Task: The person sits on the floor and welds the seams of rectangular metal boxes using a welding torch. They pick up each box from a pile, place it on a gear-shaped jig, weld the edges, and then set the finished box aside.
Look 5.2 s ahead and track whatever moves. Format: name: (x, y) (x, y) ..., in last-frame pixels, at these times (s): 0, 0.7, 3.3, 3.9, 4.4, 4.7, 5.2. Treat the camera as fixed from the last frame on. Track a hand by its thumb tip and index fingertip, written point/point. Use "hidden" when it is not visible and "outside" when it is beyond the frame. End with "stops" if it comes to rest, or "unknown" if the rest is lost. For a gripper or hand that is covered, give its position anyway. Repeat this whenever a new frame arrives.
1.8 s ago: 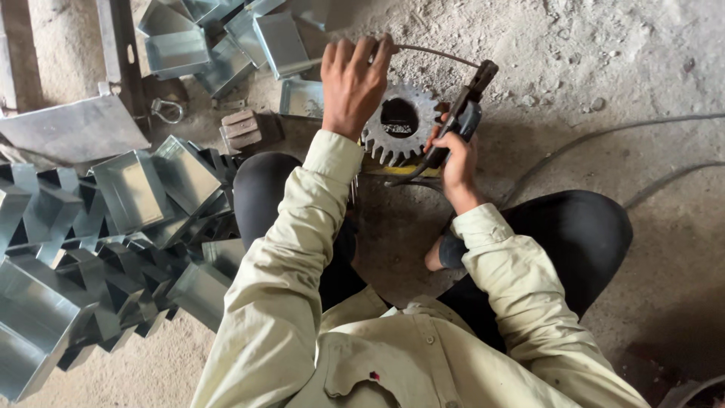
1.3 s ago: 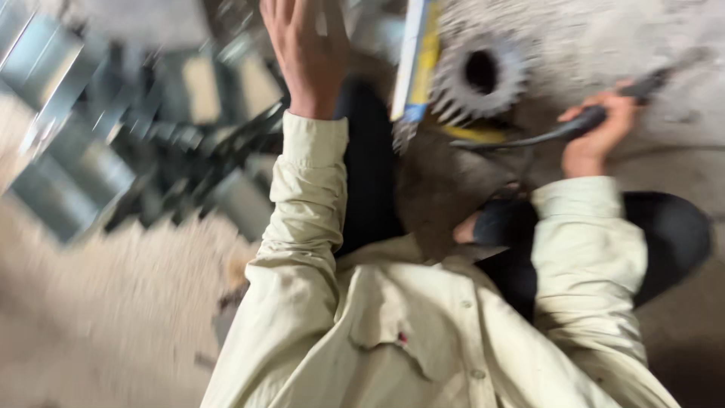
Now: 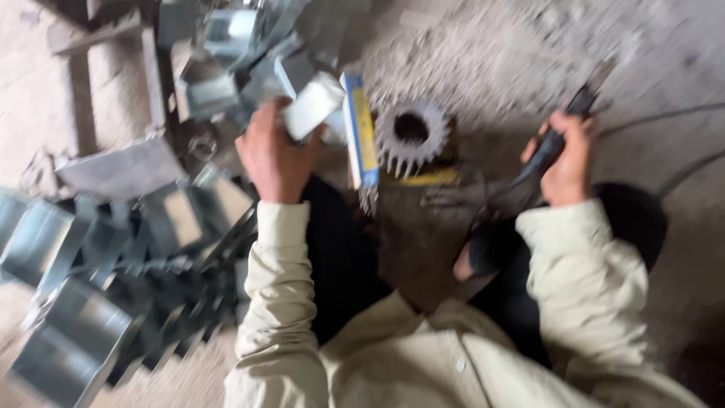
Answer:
welding electrode holder: (569, 119) (572, 112) (514, 121) (512, 119) (567, 115) (561, 115) (558, 115)
welding rod: hidden (512, 29) (485, 93) (484, 92) (516, 48) (505, 47) (502, 50)
rectangular metal box: (314, 105) (422, 36) stops
left hand: (321, 135)/(291, 107) (406, 74)/(410, 45) unknown
right hand: (569, 112)/(574, 105) (527, 132)/(593, 85) (491, 145)/(530, 105) (492, 142)/(531, 105) (522, 138)/(588, 98) (518, 137)/(580, 97) (516, 137)/(573, 98)

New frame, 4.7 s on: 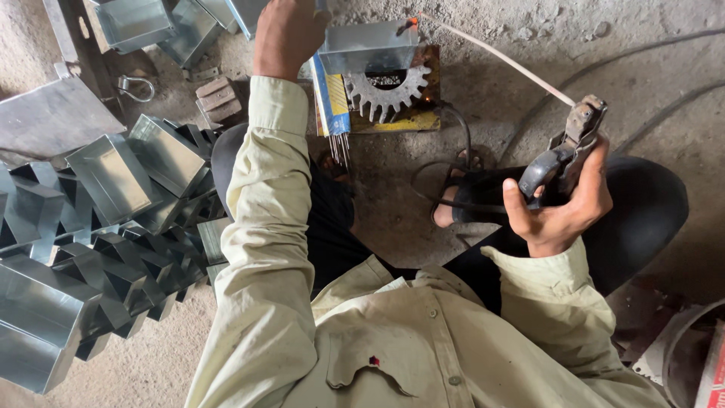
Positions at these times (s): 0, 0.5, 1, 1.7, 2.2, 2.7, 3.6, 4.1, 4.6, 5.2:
welding electrode holder: (564, 156) (560, 155) (568, 151) (560, 160) (553, 161) (585, 143) (561, 154) (568, 156) (591, 159) (583, 159)
welding rod: (501, 54) (496, 58) (501, 55) (503, 61) (492, 64) (520, 56) (509, 68) (524, 70) (547, 63) (533, 58)
rectangular metal box: (367, 46) (367, 46) (367, 46) (367, 46) (367, 46) (367, 46) (367, 46) (367, 46) (367, 46) (391, 10)
left hand: (326, 15)/(314, 1) (330, 15)/(318, 1) (328, 14)/(323, 6) (331, 25)/(321, 13) (330, 22)/(325, 16) (331, 23)/(327, 14) (330, 15)/(328, 8) (319, 0)/(315, 2) unknown
right hand: (508, 180)/(592, 131) (506, 179)/(583, 131) (518, 177)/(596, 125) (508, 183)/(587, 135) (503, 184)/(577, 134) (531, 177)/(606, 130) (511, 181)/(578, 134) (516, 186)/(591, 141) (529, 194)/(616, 146) (526, 189)/(611, 140)

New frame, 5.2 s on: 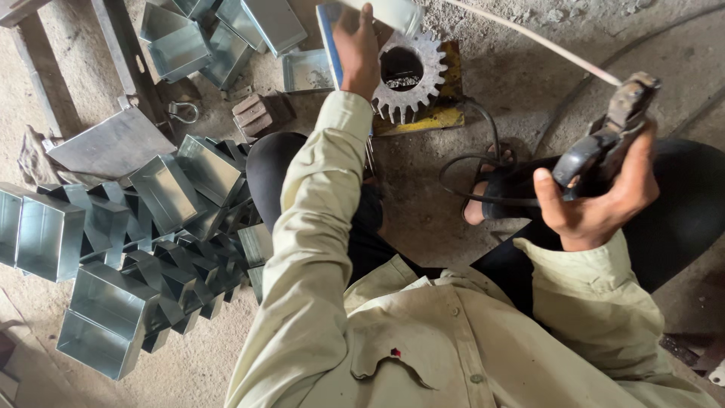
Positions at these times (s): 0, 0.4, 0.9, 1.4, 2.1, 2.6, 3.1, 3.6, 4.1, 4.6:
welding electrode holder: (606, 138) (573, 144) (572, 143) (569, 145) (615, 124) (589, 149) (572, 151) (570, 150) (567, 145) (573, 147)
welding rod: (537, 36) (504, 49) (517, 57) (503, 52) (537, 32) (524, 40) (505, 52) (503, 55) (506, 61) (514, 54)
left hand: (367, 7)/(367, 5) (374, 17)/(378, 20) (376, 27)/(379, 27) (376, 20)/(377, 19) (376, 20)/(377, 20) (377, 20)/(385, 24) (378, 20)/(382, 24) stops
right hand: (544, 176)/(638, 113) (521, 173)/(598, 112) (522, 174)/(600, 113) (518, 173)/(592, 116) (563, 157)/(636, 103) (538, 174)/(622, 118) (520, 177)/(593, 115) (520, 175)/(589, 114) (518, 176)/(580, 123) (522, 174)/(595, 115)

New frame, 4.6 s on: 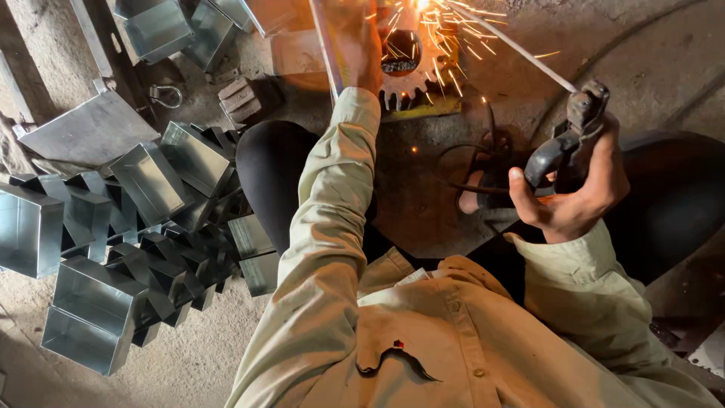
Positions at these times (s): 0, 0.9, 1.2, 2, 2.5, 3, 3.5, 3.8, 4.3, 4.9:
welding electrode holder: (569, 142) (604, 134) (592, 137) (574, 142) (575, 140) (584, 137) (603, 138) (598, 136) (559, 143) (544, 139)
welding rod: (512, 43) (565, 36) (523, 26) (510, 37) (524, 43) (541, 46) (541, 23) (532, 22) (502, 37) (489, 42)
rectangular metal box: hidden (356, 29) (395, 28) (388, 38) (388, 38) (388, 38) (395, 26) outside outside outside
left hand: (369, 8)/(372, 4) (366, 41)/(375, 29) (383, 15)/(386, 12) outside outside outside (397, 55)/(381, 1) outside outside/(369, 4) (367, 1)/(374, 18)
right hand: (517, 168)/(592, 109) (535, 169)/(644, 110) (532, 167)/(619, 110) (517, 168)/(602, 111) (521, 166)/(597, 113) (527, 169)/(613, 109) (534, 168)/(636, 108) (530, 167)/(628, 110) (510, 169)/(585, 104) (499, 165)/(577, 99)

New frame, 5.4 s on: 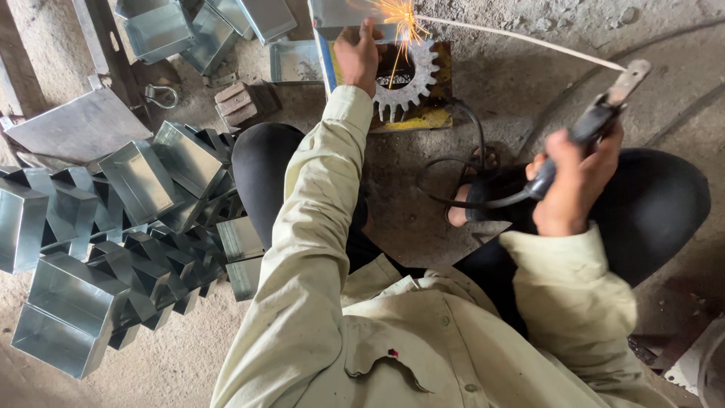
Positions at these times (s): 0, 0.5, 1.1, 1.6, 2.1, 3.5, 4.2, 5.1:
welding electrode holder: (589, 127) (550, 150) (534, 153) (532, 152) (588, 129) (528, 151) (577, 132) (550, 154)
welding rod: (521, 36) (499, 50) (480, 59) (482, 63) (523, 41) (477, 59) (516, 42) (508, 58)
right hand: (556, 143)/(599, 115) (503, 172)/(582, 121) (489, 176)/(552, 114) (487, 174)/(552, 112) (540, 154)/(606, 107) (488, 176)/(549, 117) (526, 154)/(591, 108) (496, 174)/(579, 123)

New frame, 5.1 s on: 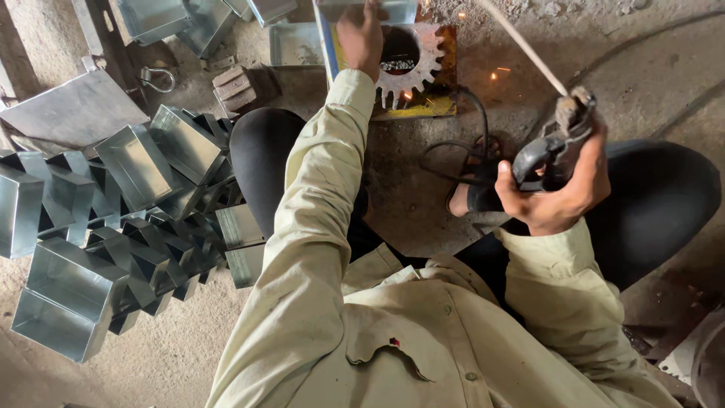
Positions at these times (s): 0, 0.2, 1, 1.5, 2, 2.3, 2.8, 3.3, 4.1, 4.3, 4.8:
welding electrode holder: (558, 142) (534, 138) (543, 139) (541, 137) (586, 126) (588, 120) (602, 133) (594, 133) (589, 148) (576, 177) (613, 147)
welding rod: (519, 40) (485, 40) (500, 44) (496, 41) (529, 11) (532, 4) (546, 15) (516, 4) (513, 45) (508, 68) (556, 27)
rectangular metal box: (367, 9) (366, 8) (370, 11) (370, 12) (345, 12) (339, 23) hidden hidden hidden hidden hidden
rectangular metal box: (238, 224) (238, 224) (238, 224) (238, 224) (238, 224) (238, 224) (238, 224) (238, 224) (249, 249) (248, 248) (238, 260)
left hand: outside/(380, 8) outside/(377, 5) outside/(382, 6) outside/(381, 6) outside (334, 5)/(340, 13) outside (185, 175)/(184, 171) (282, 227)/(276, 225) (284, 213)/(269, 215) (252, 231)/(253, 228)
right hand: (502, 163)/(591, 110) (492, 162)/(569, 102) (495, 164)/(574, 105) (495, 160)/(573, 97) (520, 160)/(616, 103) (522, 160)/(615, 103) (537, 164)/(641, 106) (549, 153)/(624, 105) (533, 180)/(621, 129) (526, 193)/(620, 140) (556, 178)/(659, 115)

